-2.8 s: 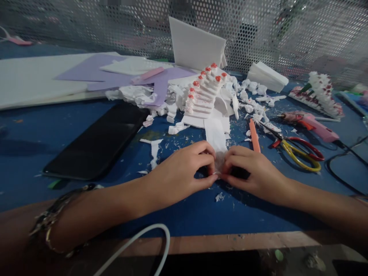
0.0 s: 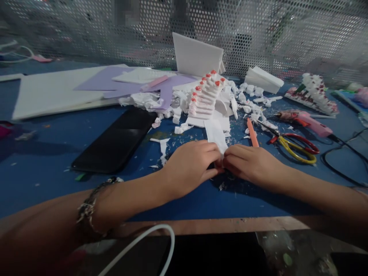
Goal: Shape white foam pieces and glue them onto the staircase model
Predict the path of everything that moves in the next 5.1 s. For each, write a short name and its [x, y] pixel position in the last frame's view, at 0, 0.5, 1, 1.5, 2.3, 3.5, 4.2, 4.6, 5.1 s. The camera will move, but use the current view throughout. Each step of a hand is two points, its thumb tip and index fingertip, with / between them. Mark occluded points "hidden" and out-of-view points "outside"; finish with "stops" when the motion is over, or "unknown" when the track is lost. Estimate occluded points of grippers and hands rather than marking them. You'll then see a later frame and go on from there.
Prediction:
thin white foam strip: [217, 138] [221, 139] [223, 142] [232, 148] [234, 151] [240, 152] [241, 156] stops
left hand: [222, 169]/[216, 167] [224, 160]/[221, 162] [226, 156]/[225, 153] [234, 144]/[232, 145] [236, 142]/[234, 145] [238, 149]/[234, 152] [237, 153]/[236, 154] [237, 152]/[237, 154] [238, 148]/[237, 149]
right hand: [228, 166]/[229, 167] [232, 159]/[228, 162] [232, 156]/[230, 151] [243, 145]/[236, 145] [240, 146]/[233, 142] [240, 149]/[242, 149] [242, 151]/[242, 150] [244, 150]/[242, 150] [245, 150]/[244, 150]

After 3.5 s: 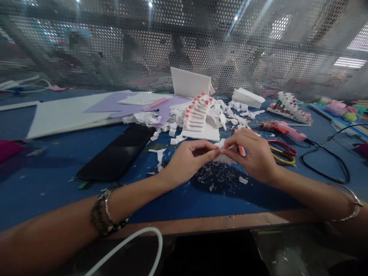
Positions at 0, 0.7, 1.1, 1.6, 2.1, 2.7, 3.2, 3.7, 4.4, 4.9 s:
right hand: [223, 151]/[225, 151] [224, 153]/[225, 152] [225, 151]/[225, 152] [225, 150]/[225, 151] [225, 148]/[225, 150] [225, 150]/[226, 149] [225, 155]/[220, 151] [228, 151]/[229, 152] [231, 159]/[223, 155] [228, 159]/[221, 158]

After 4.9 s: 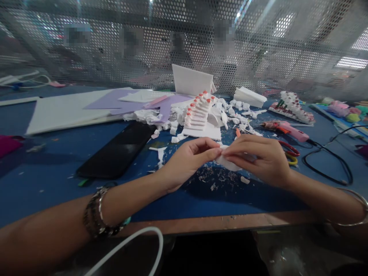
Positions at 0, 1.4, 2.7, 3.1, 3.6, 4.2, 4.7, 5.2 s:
thin white foam strip: [227, 160] [236, 163] [235, 168] [235, 165] [230, 161] [227, 163] [237, 171] [224, 159]
left hand: [224, 151]/[220, 153] [227, 160]/[224, 159] [224, 156]/[229, 156] [226, 155]/[225, 156] [223, 155]/[224, 156] [226, 159]/[227, 160] [220, 152]/[221, 155] [223, 156]/[223, 161]
right hand: [231, 159]/[224, 157] [228, 156]/[235, 155] [229, 153]/[230, 154] [230, 151]/[228, 150] [232, 160]/[224, 155] [235, 163]/[228, 160] [229, 159]/[222, 157] [236, 164]/[225, 158]

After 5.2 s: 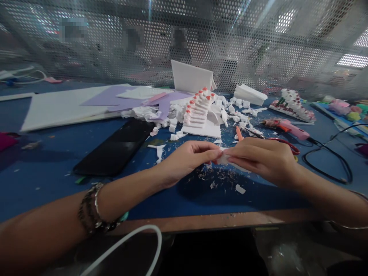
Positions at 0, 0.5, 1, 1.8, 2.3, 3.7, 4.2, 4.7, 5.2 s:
thin white foam strip: [224, 157] [226, 154] [226, 161] [241, 160] [239, 162] [236, 162] [228, 151] [229, 150] [232, 160]
left hand: [222, 153]/[223, 159] [222, 151]/[223, 159] [227, 158]/[227, 164] [224, 155]/[227, 157] [226, 154]/[221, 153] [227, 153]/[225, 149] stops
right hand: [236, 162]/[225, 156] [237, 163]/[228, 157] [231, 162]/[230, 159] [234, 152]/[233, 151] [233, 151]/[232, 151] [234, 161]/[226, 154] [238, 158]/[229, 150] [237, 159]/[232, 154] [233, 153]/[231, 154]

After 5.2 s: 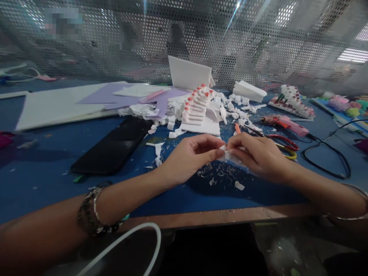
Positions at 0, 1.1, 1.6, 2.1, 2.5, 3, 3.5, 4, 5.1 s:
thin white foam strip: [231, 156] [238, 156] [237, 152] [237, 149] [237, 153] [232, 154] [228, 151] [234, 152] [226, 155]
right hand: [232, 149]/[230, 151] [231, 152]/[232, 151] [228, 150]/[231, 148] [228, 151]/[231, 150] [231, 148]/[232, 149] [231, 152]/[231, 152] [232, 157]/[230, 157] [231, 148]/[231, 149] [237, 161]/[225, 152]

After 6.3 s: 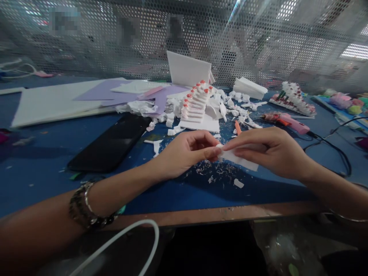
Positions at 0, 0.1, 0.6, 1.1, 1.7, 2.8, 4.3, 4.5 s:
thin white foam strip: [237, 156] [237, 157] [227, 150] [225, 158] [228, 160] [237, 150] [242, 152] [240, 152]
left hand: [223, 152]/[219, 153] [223, 151]/[219, 152] [223, 152]/[219, 154] [225, 158]/[222, 157] [225, 163]/[222, 161] [226, 152]/[225, 149] [225, 154]/[227, 144] [222, 151]/[227, 144]
right hand: [237, 155]/[222, 150] [236, 155]/[222, 151] [236, 158]/[224, 151] [234, 161]/[228, 158] [236, 162]/[230, 159] [232, 151]/[234, 153] stops

